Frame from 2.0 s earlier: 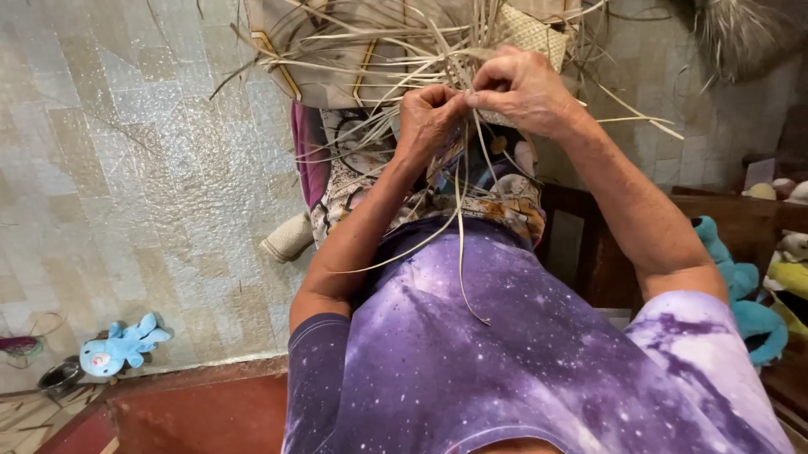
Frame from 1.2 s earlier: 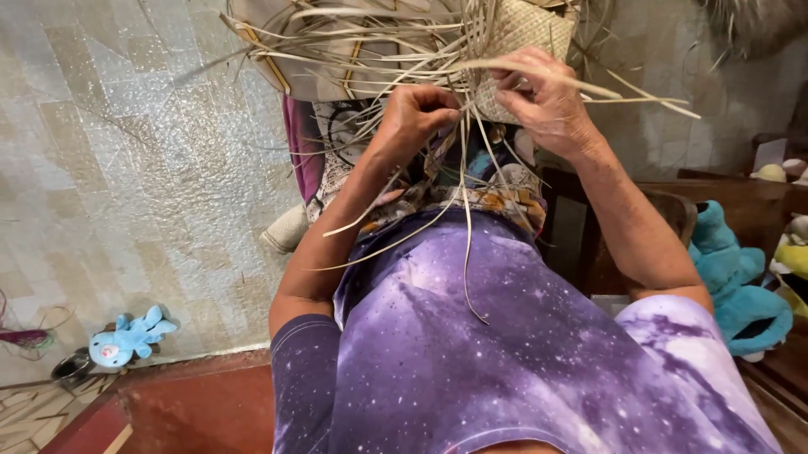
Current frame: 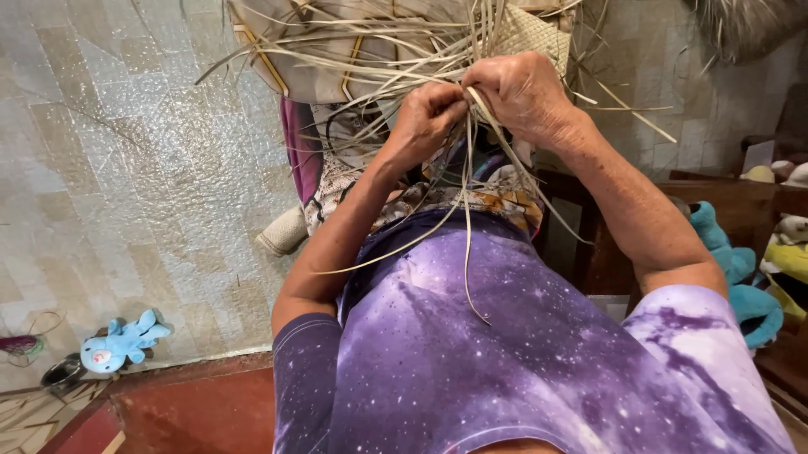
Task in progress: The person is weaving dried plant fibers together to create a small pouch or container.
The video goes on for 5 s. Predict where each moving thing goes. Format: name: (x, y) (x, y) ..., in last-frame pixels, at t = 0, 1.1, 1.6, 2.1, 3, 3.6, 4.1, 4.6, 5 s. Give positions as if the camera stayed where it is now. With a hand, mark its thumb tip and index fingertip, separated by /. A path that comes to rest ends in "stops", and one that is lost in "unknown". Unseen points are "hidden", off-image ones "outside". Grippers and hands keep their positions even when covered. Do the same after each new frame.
partly woven straw pouch: (520, 45) (520, 57) (523, 47) (518, 78) (518, 51) (522, 55) (523, 46) (516, 98) (529, 51)
left hand: (463, 108)/(471, 108) (473, 107)/(470, 107) (472, 103)/(471, 115) (473, 113)/(472, 116) (461, 96)/(464, 105) (475, 104)/(468, 117) (479, 111)/(471, 121) (479, 120)/(472, 134) (482, 113)/(484, 107)
right hand: (470, 84)/(467, 89) (465, 110)/(467, 108) (460, 75)/(459, 83) (462, 49)/(469, 60) (460, 106)/(473, 112) (482, 109)/(482, 102) (469, 78)/(472, 79) (490, 54)/(497, 69) (482, 93)/(478, 93)

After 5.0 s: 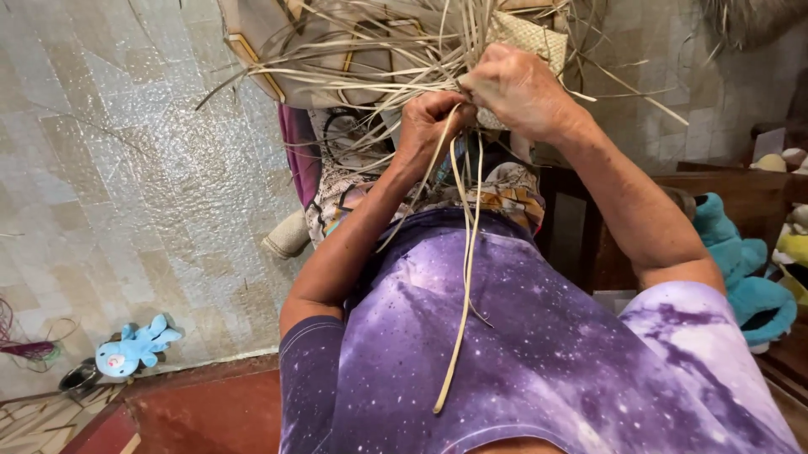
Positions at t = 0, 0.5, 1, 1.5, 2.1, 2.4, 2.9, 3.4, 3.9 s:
partly woven straw pouch: (520, 48) (511, 59) (489, 47) (487, 52) (483, 60) (488, 56) (495, 54) (494, 60) (492, 43)
left hand: (475, 111)/(477, 105) (465, 104)/(467, 117) (446, 71)/(445, 80) (451, 86)/(447, 89) (383, 26)/(385, 30) outside (417, 113)/(416, 100) (452, 100)/(444, 109) (457, 106)/(440, 100)
right hand: (475, 91)/(470, 92) (483, 131)/(488, 136) (456, 158)/(456, 160) (503, 134)/(500, 118) (443, 139)/(449, 161) (446, 132)/(439, 140) (453, 129)/(445, 137) (455, 151)/(457, 146) (479, 113)/(481, 91)

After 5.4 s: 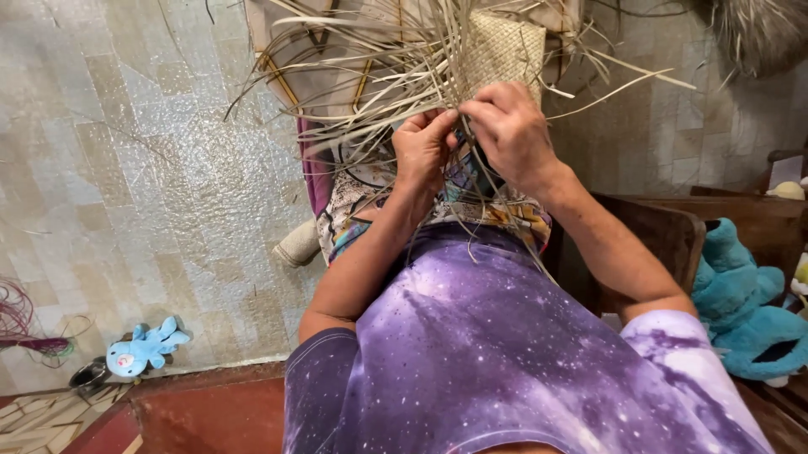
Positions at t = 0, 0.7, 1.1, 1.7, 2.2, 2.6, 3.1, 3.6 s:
partly woven straw pouch: (500, 61) (501, 47) (505, 44) (501, 63) stops
left hand: (457, 109)/(454, 112) (457, 107)/(448, 106) (460, 102)/(455, 116) (454, 110)/(450, 115) (452, 125)/(454, 123) (438, 130)/(443, 125) (424, 115)/(436, 128) (445, 123)/(448, 126)
right hand: (470, 115)/(463, 105) (463, 102)/(455, 103) (451, 105)/(452, 104) (492, 135)/(502, 100) (493, 120)/(502, 98) (491, 120)/(499, 95) (496, 122)/(501, 97) (498, 124)/(501, 99)

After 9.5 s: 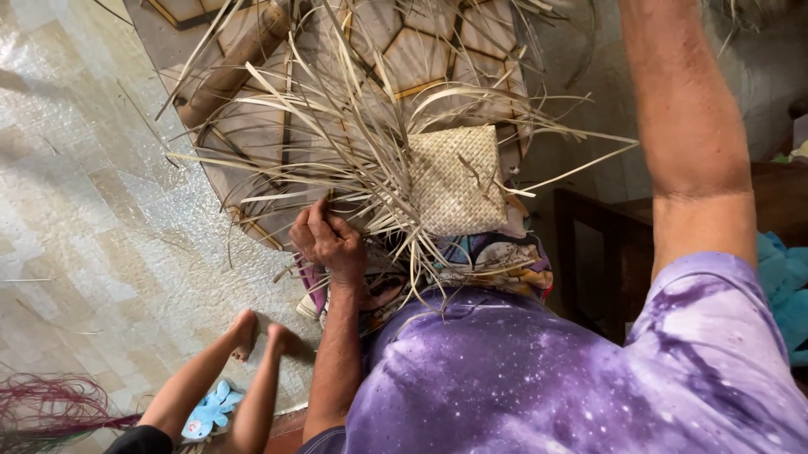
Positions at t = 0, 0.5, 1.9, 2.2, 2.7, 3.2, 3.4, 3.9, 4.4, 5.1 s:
single dried fiber strip: hidden hidden (476, 296) (556, 325) (421, 294) (400, 258) (314, 286) (260, 301) (357, 301) (361, 307)
left hand: (325, 215)/(323, 201) (323, 217)/(318, 207) (321, 240)/(320, 238) (216, 302)/(228, 292) (418, 296)/(417, 296) (285, 304)/(284, 318) (235, 311)/(239, 323) (216, 328)/(221, 324) (326, 313)/(327, 312) (258, 236)/(254, 231)

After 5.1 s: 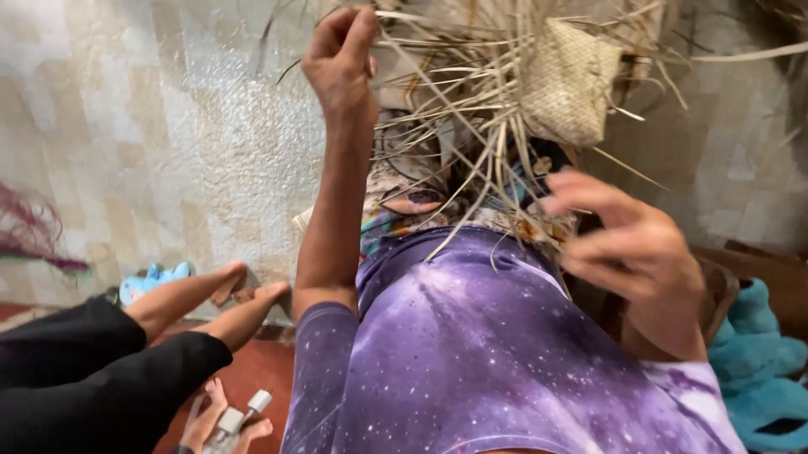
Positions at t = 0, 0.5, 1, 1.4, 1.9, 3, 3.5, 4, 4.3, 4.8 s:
single dried fiber strip: (454, 111) (458, 154) (514, 165) (517, 177) (505, 196) (329, 128) (355, 124) (421, 89) (438, 104) (461, 129)
left hand: (371, 17)/(367, 15) (323, 2)/(310, 18) (507, 161)/(519, 147) (512, 173)/(517, 173) (509, 175)/(509, 180) (287, 88)/(281, 88) (308, 76)/(309, 84) (390, 64)/(386, 63) (435, 84)/(436, 79) (456, 127)/(453, 121)
right hand: (573, 269)/(561, 260) (602, 262)/(581, 257) (517, 169)/(554, 106) (522, 181)/(514, 175) (507, 198)/(504, 201) unknown

